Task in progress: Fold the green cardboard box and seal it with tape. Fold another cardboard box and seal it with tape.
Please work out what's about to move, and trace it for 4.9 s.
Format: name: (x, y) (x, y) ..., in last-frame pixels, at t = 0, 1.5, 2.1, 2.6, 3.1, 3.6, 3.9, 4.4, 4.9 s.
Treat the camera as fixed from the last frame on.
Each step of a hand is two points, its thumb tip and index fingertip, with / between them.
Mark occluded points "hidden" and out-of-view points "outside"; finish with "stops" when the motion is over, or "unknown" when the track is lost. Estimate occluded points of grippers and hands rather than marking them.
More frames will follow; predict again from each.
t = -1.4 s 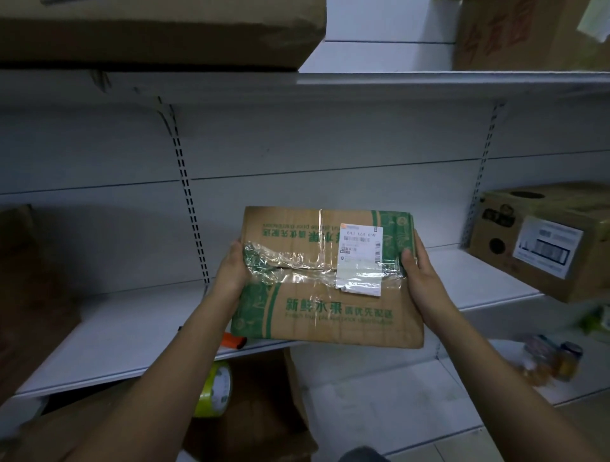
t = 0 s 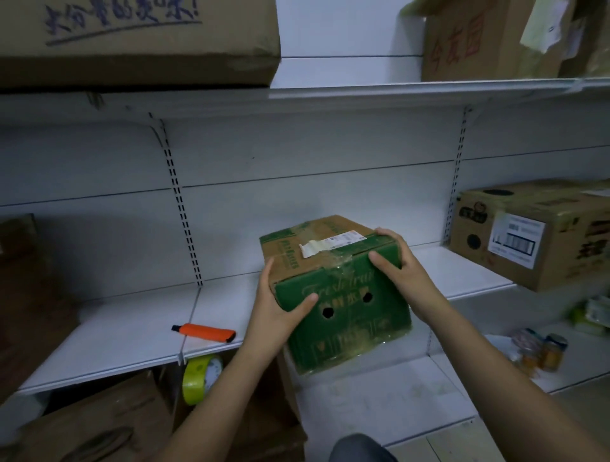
green and brown fruit box: (335, 291) (444, 214) outside (363, 46) (332, 58) (353, 58) stops
orange utility knife: (205, 332) (205, 332) (205, 332) (205, 332) (205, 332) (205, 332) (205, 332) (206, 332) (188, 321)
left hand: (320, 297)/(276, 255) (400, 84)/(360, 79) outside outside outside outside (240, 188)/(255, 192) (128, 359)/(130, 347) (103, 365)/(105, 347)
right hand: (370, 251)/(374, 230) (606, 14)/(565, 28) unknown

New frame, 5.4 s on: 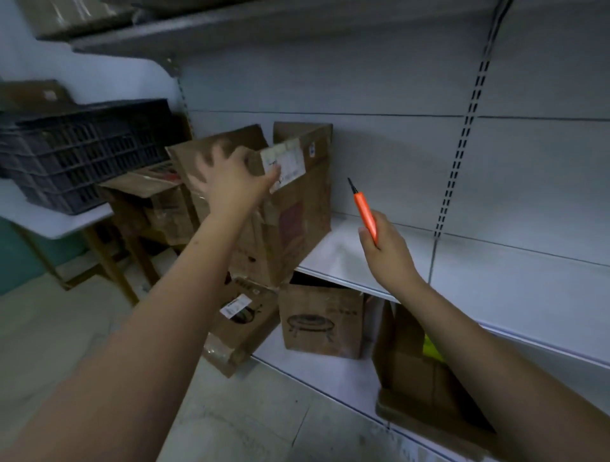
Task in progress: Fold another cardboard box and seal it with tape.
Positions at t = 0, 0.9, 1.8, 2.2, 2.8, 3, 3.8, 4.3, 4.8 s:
brown cardboard box with pink print and 0151 label: (267, 205) (453, 248) (451, 255) (441, 255) (441, 247) (438, 248) (454, 252) (450, 248) (450, 240)
orange utility knife: (367, 217) outside outside (605, 219) (601, 160) (574, 179) (509, 202) (527, 196) (536, 294)
left hand: (272, 166)/(247, 151) (439, 242)/(418, 230) (409, 230)/(394, 238) (395, 202)/(347, 189) (396, 172)/(380, 171) (496, 216)/(454, 193) (435, 228)/(442, 196) (478, 222)/(476, 205) (470, 212)/(465, 201)
right hand: (360, 227)/(361, 216) outside/(609, 198) (596, 189)/(595, 231) (545, 211)/(567, 202) (556, 178)/(571, 181) (548, 195)/(561, 194) (478, 215)/(499, 200) (495, 206)/(497, 208) (546, 319)/(550, 294)

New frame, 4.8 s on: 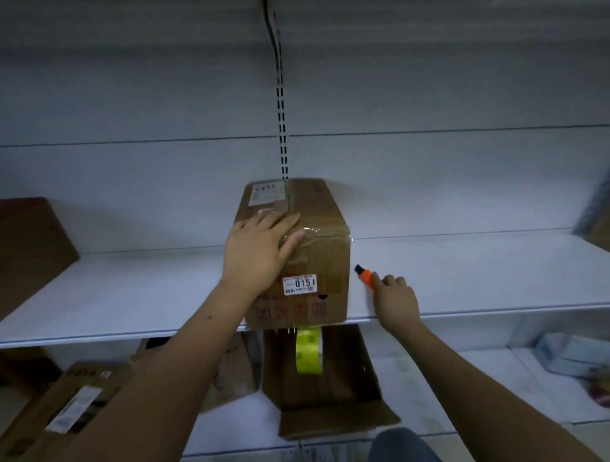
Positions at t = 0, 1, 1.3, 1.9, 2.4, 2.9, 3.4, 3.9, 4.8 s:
brown cardboard box with pink print and 0151 label: (294, 255) (210, 258) (210, 258) (210, 258) (210, 258) (210, 258) (210, 258) (214, 262) (233, 283)
yellow-green roll of clear tape: (309, 351) (309, 351) (310, 349) (312, 354) (308, 355) (286, 376) (254, 360) (285, 257) (320, 189)
left hand: (298, 229)/(294, 217) (294, 335)/(285, 330) (315, 322)/(296, 329) (308, 325)/(313, 332) (302, 324)/(304, 330) (289, 330)/(291, 351) (254, 314)/(267, 311) (197, 218)/(195, 197) (200, 292)/(214, 218)
right hand: (381, 295)/(378, 274) (330, 297)/(327, 286) (321, 305)/(316, 292) (320, 302)/(315, 288) (321, 303)/(316, 289) (313, 291)/(301, 299) (261, 289)/(255, 292) (280, 186)/(282, 194) (322, 105)/(317, 123)

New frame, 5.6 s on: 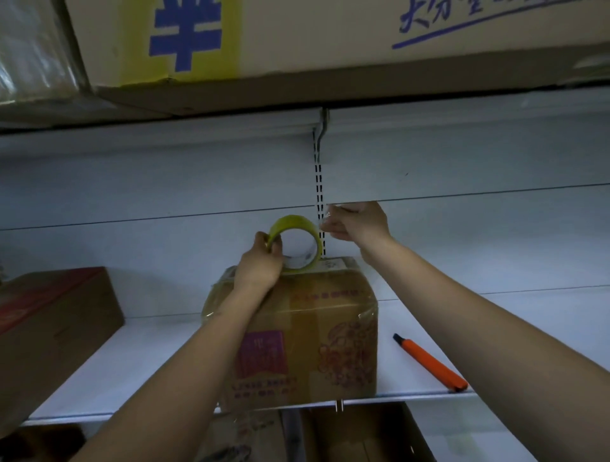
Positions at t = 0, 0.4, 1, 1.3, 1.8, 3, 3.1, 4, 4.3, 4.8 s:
brown cardboard box with pink print and 0151 label: (295, 333) (295, 333) (295, 333) (295, 333) (295, 333) (295, 333) (295, 333) (295, 327) (294, 325) (278, 332)
yellow-green roll of clear tape: (295, 244) (313, 255) (293, 258) (296, 257) (295, 256) (249, 262) (253, 262) (179, 316) (198, 330) (196, 359)
left hand: (277, 236)/(272, 245) (298, 256)/(289, 273) (277, 251)/(275, 258) (280, 252)/(278, 261) (278, 253)/(278, 263) (238, 260)/(242, 271) (240, 263)/(243, 268) (153, 314)/(164, 301) (176, 332)/(186, 318) (191, 358)/(185, 347)
right hand: (331, 209)/(328, 217) (354, 245)/(352, 253) (376, 259)/(373, 265) (374, 270)/(371, 276) (358, 281)/(370, 286) (281, 289)/(304, 267) (268, 291)/(289, 268) (272, 290)/(282, 271) (256, 290)/(267, 271) (221, 330)/(216, 294)

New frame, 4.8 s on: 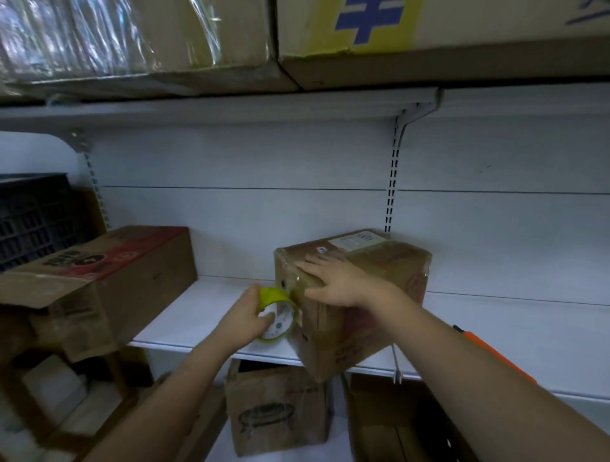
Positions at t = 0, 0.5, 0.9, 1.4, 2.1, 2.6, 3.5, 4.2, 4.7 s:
brown cardboard box with pink print and 0151 label: (351, 300) (354, 308) (365, 298) stops
orange utility knife: (491, 351) (491, 351) (490, 348) (488, 345) (381, 252) (366, 262) (423, 332) (486, 358) (523, 377)
yellow-green roll of clear tape: (274, 313) (349, 361) (380, 349) (382, 350) (382, 352) (379, 372) (378, 392) (464, 429) (472, 427)
left hand: (270, 311)/(265, 301) (361, 326)/(345, 321) (388, 311)/(389, 318) (390, 313)/(382, 311) (385, 314)/(380, 315) (381, 331)/(385, 336) (379, 353)/(382, 355) (461, 390)/(472, 399) (464, 392)/(472, 396)
right hand: (303, 289)/(296, 259) (342, 299)/(338, 272) (399, 276)/(388, 254) (499, 372)/(487, 335) (380, 268)/(386, 243) (369, 272)/(373, 247) (449, 331)/(404, 299) (486, 359)/(480, 347) (466, 369)/(464, 371)

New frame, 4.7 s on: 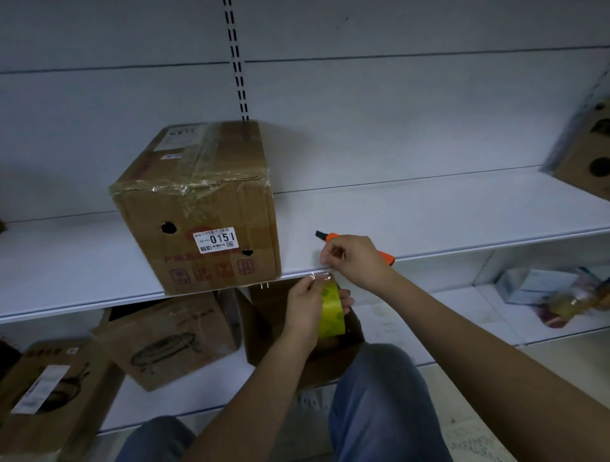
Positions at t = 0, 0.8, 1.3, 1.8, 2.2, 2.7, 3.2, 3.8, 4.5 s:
brown cardboard box with pink print and 0151 label: (202, 205) (202, 205) (202, 205) (205, 209) (209, 216) (203, 211) stops
yellow-green roll of clear tape: (330, 309) (328, 305) (320, 298) (320, 298) (320, 298) (320, 298) (320, 298) (324, 307) (196, 320)
left hand: (325, 280)/(334, 281) (320, 256)/(321, 284) (284, 283)/(282, 302) (203, 195)/(195, 170) (167, 203)/(174, 169) (181, 223)/(116, 182) (300, 323)/(302, 323) (322, 276)/(333, 285) (218, 261)/(228, 269)
right hand: (327, 258)/(325, 260) (320, 261)/(328, 257) (329, 250)/(320, 250) (229, 185)/(227, 165) (199, 219)/(200, 180) (232, 188)/(231, 154) (345, 276)/(322, 261) (348, 278)/(321, 256) (209, 245)/(216, 249)

